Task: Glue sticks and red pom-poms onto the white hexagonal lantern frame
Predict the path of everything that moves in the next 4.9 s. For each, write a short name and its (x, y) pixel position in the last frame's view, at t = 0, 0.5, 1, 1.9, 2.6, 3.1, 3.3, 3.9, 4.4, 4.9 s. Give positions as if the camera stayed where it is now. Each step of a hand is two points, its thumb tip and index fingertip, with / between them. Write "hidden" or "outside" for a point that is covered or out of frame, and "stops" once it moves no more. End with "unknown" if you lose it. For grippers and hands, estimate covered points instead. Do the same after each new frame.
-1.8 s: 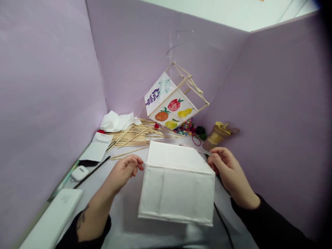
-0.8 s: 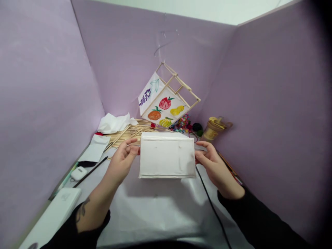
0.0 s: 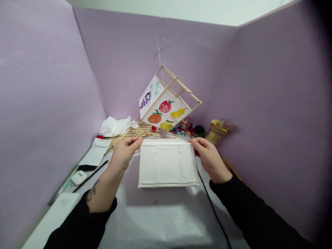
white paper-covered lantern frame: (168, 163) (168, 163) (169, 163) (163, 166) (163, 162) (165, 164) (165, 165) (166, 166) (170, 169) (167, 194)
left hand: (145, 140)/(143, 141) (145, 140)/(139, 139) (137, 181)/(137, 178) (131, 160)/(130, 162) (133, 173)/(134, 165) (141, 192)/(137, 182) (138, 202)/(136, 190) (142, 190)/(136, 174) (138, 165)/(139, 162) (129, 171)/(132, 163)
right hand: (189, 141)/(189, 144) (189, 141)/(189, 144) (201, 179)/(199, 176) (179, 213)/(178, 212) (200, 179)/(195, 170) (200, 183)/(198, 177) (199, 181)/(198, 183) (220, 204)/(216, 184) (199, 159)/(195, 154) (193, 157)/(189, 153)

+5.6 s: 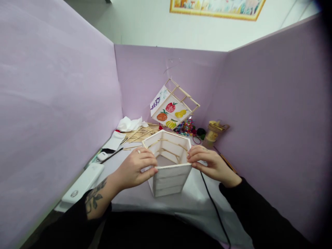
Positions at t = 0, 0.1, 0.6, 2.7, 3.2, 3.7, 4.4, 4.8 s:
left hand: (158, 168)/(159, 169) (158, 168)/(159, 169) (158, 166)/(158, 167) (155, 169)/(163, 163) (153, 168)/(162, 163) (148, 169)/(154, 156) (151, 163)/(157, 161) (150, 163)/(156, 160)

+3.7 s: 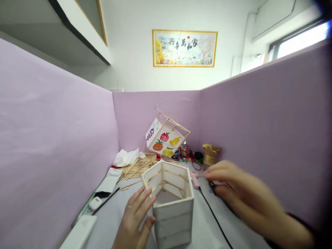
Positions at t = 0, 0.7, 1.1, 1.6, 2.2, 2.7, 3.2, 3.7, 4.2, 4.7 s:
left hand: (151, 215)/(155, 197) (153, 207)/(158, 202) stops

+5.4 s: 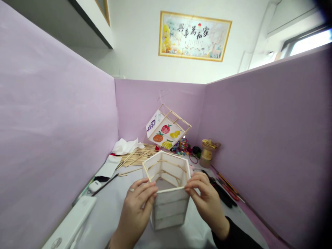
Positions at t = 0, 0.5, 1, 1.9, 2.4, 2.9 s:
left hand: (153, 193)/(159, 189) (153, 193)/(158, 189) (153, 192)/(159, 189) (153, 192)/(159, 189) (153, 192)/(159, 189) (149, 203)/(146, 185)
right hand: (187, 185)/(187, 190) (228, 218)/(231, 224) (217, 212)/(215, 215) (191, 181)/(190, 187) unknown

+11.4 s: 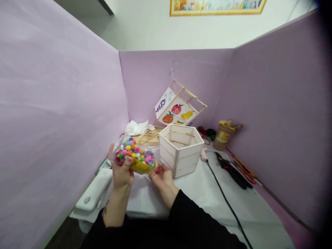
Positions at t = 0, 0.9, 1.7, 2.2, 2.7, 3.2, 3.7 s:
clear bottle of colorful pom-poms: (134, 156) (139, 158) (140, 150) (136, 144) (140, 147) (138, 149) (136, 147)
left hand: (132, 157)/(114, 145) (142, 165)/(122, 143) (136, 143)/(123, 138) (136, 140)/(120, 131) (140, 142)/(126, 134) (136, 144)/(124, 135) (133, 143)/(119, 138)
right hand: (160, 159)/(155, 160) (153, 162)/(150, 162) (156, 155)/(146, 155) unknown

